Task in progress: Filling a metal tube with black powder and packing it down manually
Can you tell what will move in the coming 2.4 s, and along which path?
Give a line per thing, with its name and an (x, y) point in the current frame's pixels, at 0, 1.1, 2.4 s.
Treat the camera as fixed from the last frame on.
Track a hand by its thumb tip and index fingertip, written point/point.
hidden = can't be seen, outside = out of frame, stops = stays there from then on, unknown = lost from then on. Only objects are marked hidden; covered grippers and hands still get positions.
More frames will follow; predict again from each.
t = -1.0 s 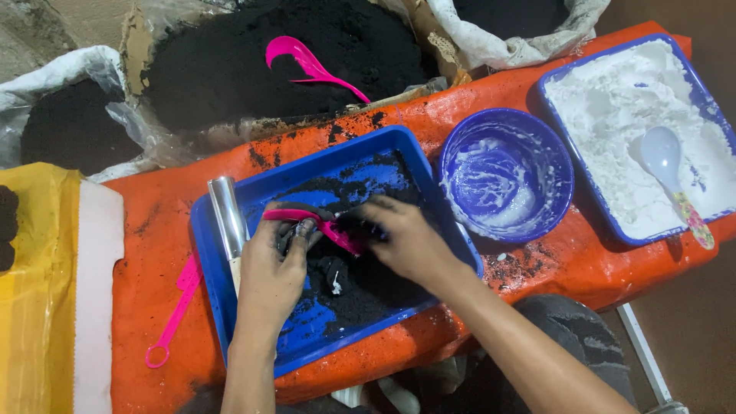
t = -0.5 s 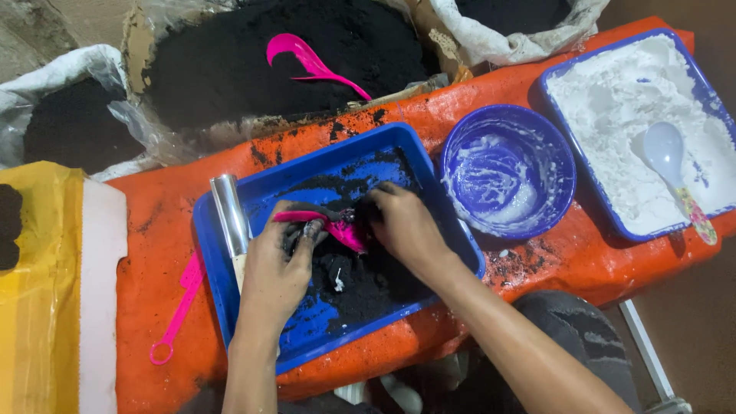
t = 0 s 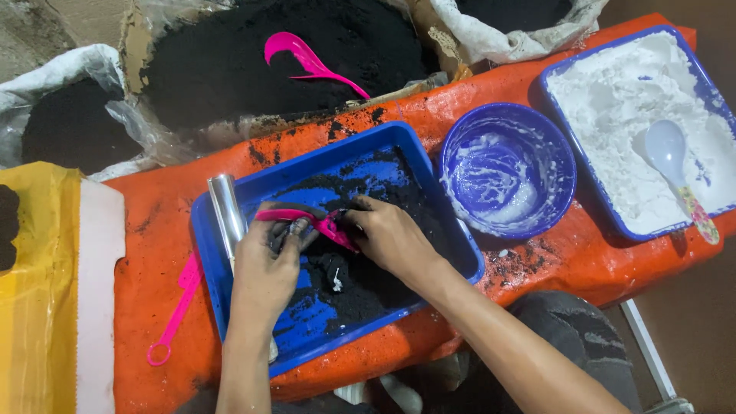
pink plastic scoop: (308, 221) (304, 223) (257, 218)
left hand: (298, 231)/(306, 214) (300, 222)/(307, 218) (249, 219)/(239, 204)
right hand: (360, 242)/(346, 220) (364, 236)/(353, 217) (392, 218)/(384, 191)

